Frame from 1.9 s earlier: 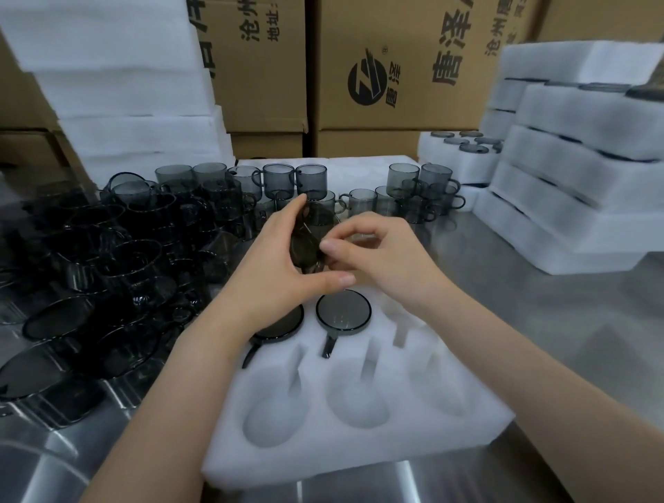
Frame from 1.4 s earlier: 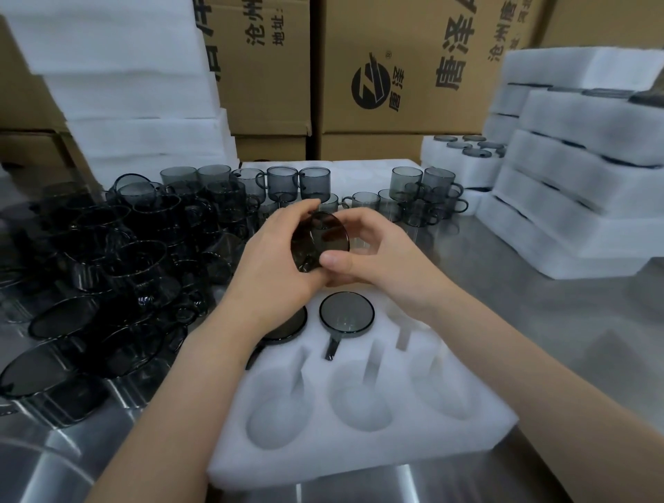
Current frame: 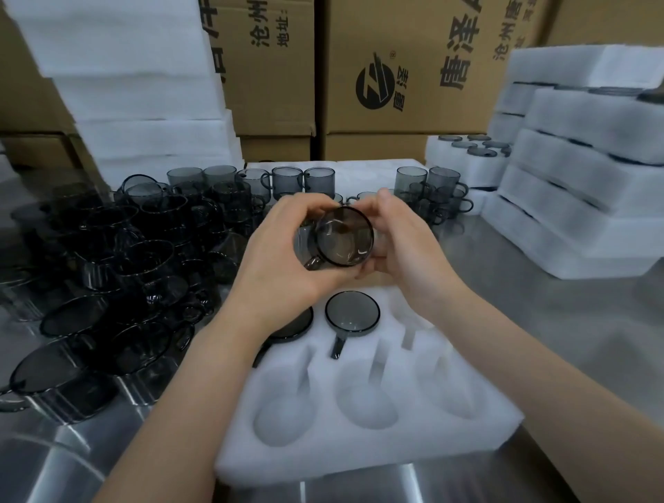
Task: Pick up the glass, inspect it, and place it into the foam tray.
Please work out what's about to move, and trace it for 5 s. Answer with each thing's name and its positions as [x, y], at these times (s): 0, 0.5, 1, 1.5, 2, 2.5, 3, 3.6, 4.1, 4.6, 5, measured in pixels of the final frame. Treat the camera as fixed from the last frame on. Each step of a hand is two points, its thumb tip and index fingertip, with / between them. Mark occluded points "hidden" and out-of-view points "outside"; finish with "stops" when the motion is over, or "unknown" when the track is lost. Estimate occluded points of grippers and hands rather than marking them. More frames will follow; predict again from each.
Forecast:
smoky brown glass mug: [338, 238] [333, 236] [345, 241] [339, 242] [325, 215] [320, 209] [326, 215] [340, 220] [345, 231] [349, 226] [344, 236]
left hand: [364, 273]/[344, 209] [350, 274]/[334, 198] [350, 278]/[354, 203] [353, 280]/[343, 209] [345, 250]/[318, 200] [334, 233]/[324, 204] [332, 225]/[328, 197] [339, 234]/[325, 188] [362, 270]/[350, 202] [352, 271]/[343, 201] [366, 274]/[356, 200]
right hand: [372, 193]/[349, 215] [345, 240]/[341, 203] [366, 202]/[363, 219] [343, 234]/[356, 221] [361, 205]/[355, 226] [362, 215]/[342, 231] [363, 204]/[351, 232] [352, 205]/[328, 201] [362, 204]/[340, 189] [367, 195]/[328, 212] [363, 205]/[331, 225]

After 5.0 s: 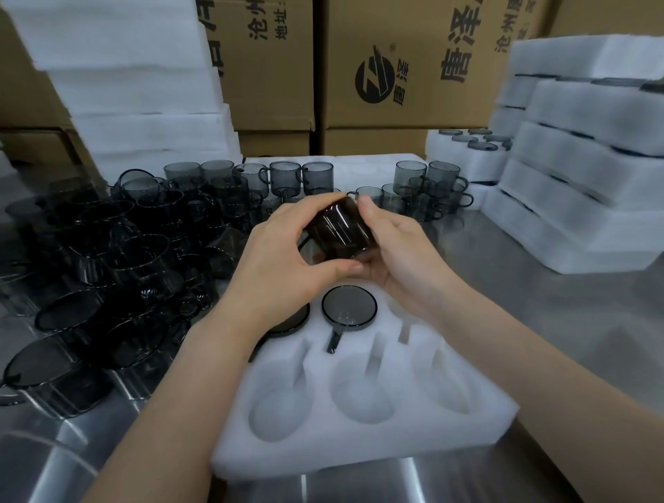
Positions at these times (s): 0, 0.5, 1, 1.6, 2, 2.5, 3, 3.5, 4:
smoky brown glass mug: [340, 229] [351, 223] [341, 227] [345, 215] [338, 219] [337, 223] [348, 227] [422, 284] [421, 293]
left hand: [363, 268]/[353, 193] [355, 276]/[348, 196] [370, 260]/[354, 190] [363, 258]/[339, 188] [368, 250]/[340, 184] [339, 222]/[331, 180] [300, 194]/[320, 186] [302, 222]/[321, 217] [304, 225]/[325, 221]
right hand: [360, 199]/[328, 219] [364, 189]/[318, 206] [363, 191]/[323, 217] [382, 185]/[353, 186] [361, 199]/[341, 216] [355, 206]/[329, 213] [347, 236]/[334, 199] [437, 302]/[385, 283] [416, 320]/[372, 283]

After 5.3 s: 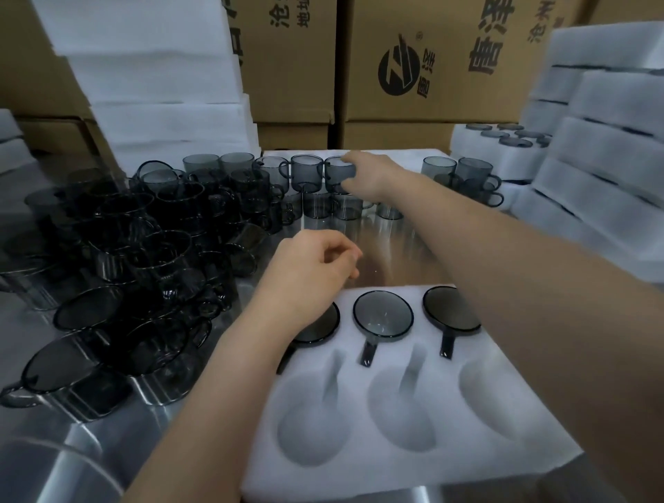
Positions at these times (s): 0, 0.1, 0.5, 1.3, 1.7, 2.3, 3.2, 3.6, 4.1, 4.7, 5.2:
blue-grey glass mug: [340, 173] [341, 173] [351, 172] [347, 227] [363, 245] [373, 252] [384, 259] [363, 221] [378, 241] [384, 247] [381, 246]
left hand: [356, 249]/[367, 258] [357, 247]/[366, 261] [355, 249]/[366, 260] [380, 252]/[354, 206] [387, 276]/[352, 222] [390, 281]/[374, 215] [396, 289]/[383, 222] [397, 244]/[360, 188] [392, 266]/[375, 178] [396, 283]/[382, 210] [391, 278]/[380, 208]
right hand: [348, 179]/[343, 154] [354, 175]/[350, 164] [361, 166]/[363, 166] [348, 238]/[358, 202] [348, 265]/[369, 227] [381, 204]/[400, 230] [371, 209]/[404, 226] [402, 193]/[373, 198] [392, 212]/[363, 207] [398, 195]/[400, 219] [381, 232]/[389, 222]

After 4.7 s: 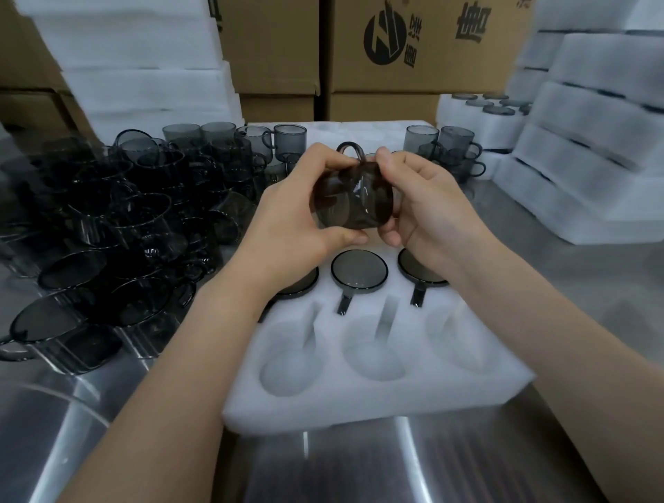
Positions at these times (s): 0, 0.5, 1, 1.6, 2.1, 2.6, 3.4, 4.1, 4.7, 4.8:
blue-grey glass mug: [353, 196] [348, 194] [346, 198] [343, 191] [337, 184] [339, 178] [352, 177] [362, 180] [357, 180] [356, 180]
left hand: [371, 239]/[356, 167] [366, 234]/[355, 166] [356, 229]/[343, 143] [329, 222]/[349, 159] [326, 207]/[346, 150] [365, 213]/[348, 144] [371, 214]/[342, 150] [375, 215]/[354, 162] [378, 233]/[358, 130] [369, 219]/[352, 128]
right hand: [373, 154]/[374, 177] [354, 187]/[364, 181] [367, 172]/[352, 167] [369, 152]/[383, 202] [372, 155]/[364, 197] [383, 166]/[362, 179] [375, 152]/[338, 157] [391, 140]/[366, 122] [381, 140]/[341, 166] [381, 141]/[345, 165]

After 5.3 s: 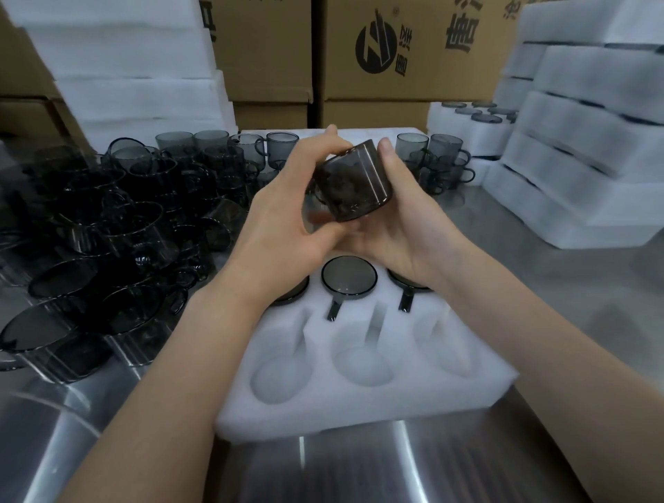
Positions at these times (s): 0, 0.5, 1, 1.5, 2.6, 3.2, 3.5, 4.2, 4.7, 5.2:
blue-grey glass mug: [353, 181] [346, 192] [352, 193] [342, 183] [348, 194] [352, 196] [351, 189] [307, 305] [316, 311] [271, 342]
left hand: [354, 224]/[349, 143] [365, 227]/[353, 140] [357, 232]/[357, 151] [349, 222]/[332, 138] [356, 230]/[340, 148] [345, 218]/[345, 147] [305, 168]/[308, 141] [294, 202]/[304, 212] [292, 210]/[306, 221] [293, 209]/[307, 220]
right hand: [372, 144]/[317, 166] [359, 156]/[323, 176] [378, 153]/[360, 163] [360, 162]/[328, 173] [343, 196]/[341, 156] [360, 171]/[350, 156] [360, 168]/[344, 151] [269, 283]/[278, 262] [291, 339]/[278, 278] [215, 348]/[289, 286]

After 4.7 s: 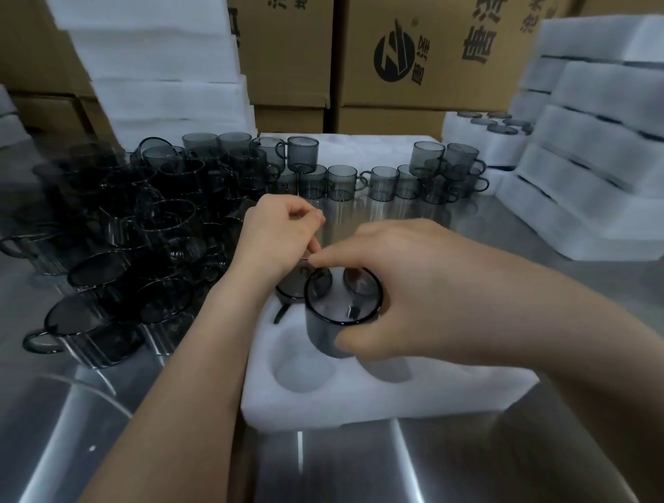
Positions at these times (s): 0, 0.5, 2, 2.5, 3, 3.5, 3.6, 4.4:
blue-grey glass mug: [342, 309] [300, 336] [291, 355] [293, 359] [299, 356] [304, 354] stops
left hand: [315, 212]/[329, 224] [317, 212]/[329, 223] [321, 215]/[332, 227] [320, 214]/[331, 224] [275, 182]/[296, 185] [303, 197]/[318, 201] [329, 213]/[337, 224] [346, 239]/[332, 262]
right hand: [323, 334]/[308, 276] [252, 339]/[319, 284] [288, 327]/[287, 301] [263, 334]/[277, 287] [203, 356]/[241, 252] [345, 176]/[322, 208] [409, 144]/[387, 153] [435, 144]/[429, 148]

